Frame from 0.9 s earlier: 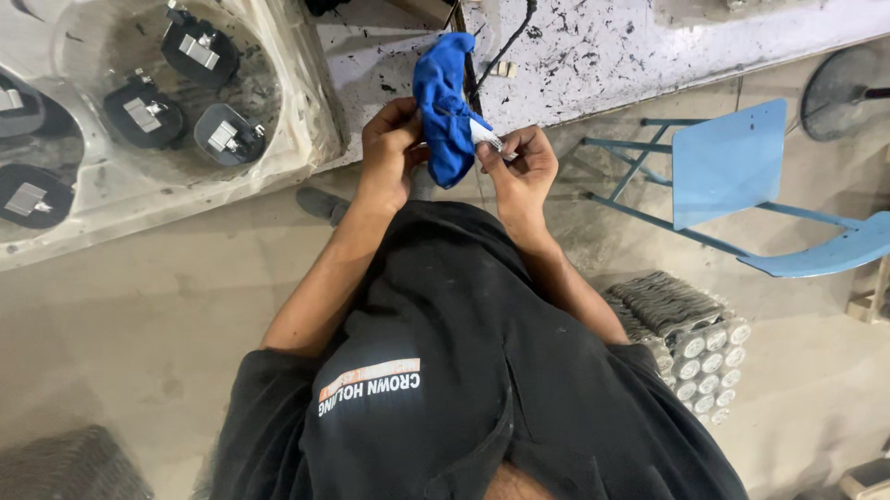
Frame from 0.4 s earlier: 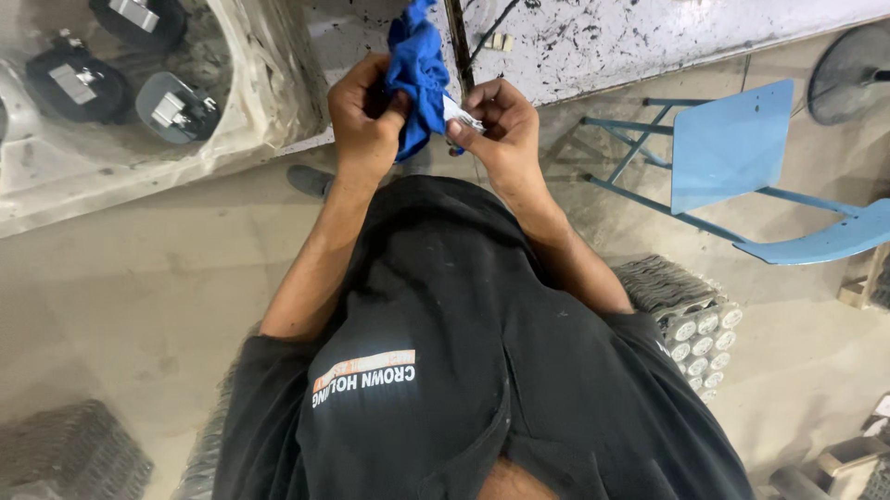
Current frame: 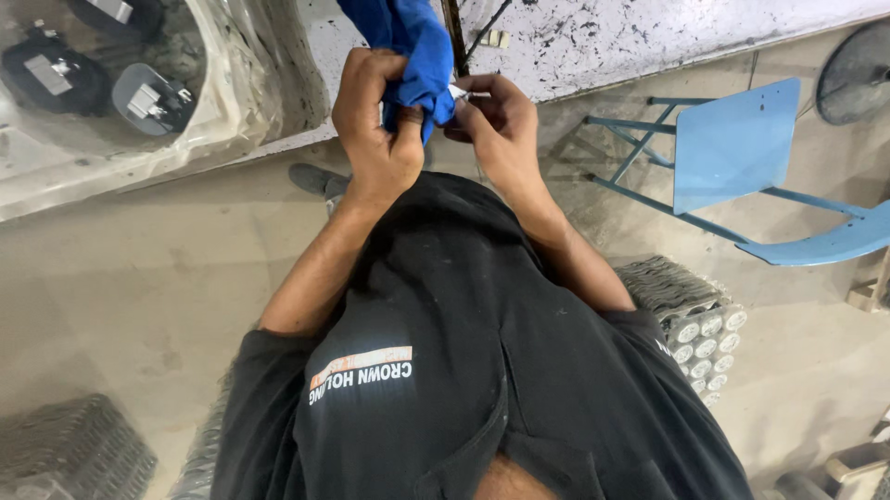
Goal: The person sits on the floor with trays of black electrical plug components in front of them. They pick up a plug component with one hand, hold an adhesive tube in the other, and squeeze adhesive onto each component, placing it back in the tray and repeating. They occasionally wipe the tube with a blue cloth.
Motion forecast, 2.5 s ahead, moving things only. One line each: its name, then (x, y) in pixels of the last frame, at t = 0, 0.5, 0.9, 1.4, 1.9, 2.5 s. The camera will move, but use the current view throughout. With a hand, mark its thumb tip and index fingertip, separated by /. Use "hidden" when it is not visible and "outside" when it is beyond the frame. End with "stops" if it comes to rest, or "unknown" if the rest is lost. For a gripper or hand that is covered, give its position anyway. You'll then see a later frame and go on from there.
blue cloth with white label: (420, 58) (411, 78) (423, 92) (435, 94) (433, 98) (429, 109)
left hand: (415, 91)/(403, 67) (396, 71)/(395, 62) (406, 66)/(408, 59) (421, 70)/(419, 70) (410, 71)/(405, 68) (406, 76)/(399, 63)
right hand: (460, 102)/(456, 88) (447, 148)/(451, 142) (455, 139)/(462, 154) (463, 138)/(450, 152) (450, 157)/(440, 158) (467, 180)/(443, 185)

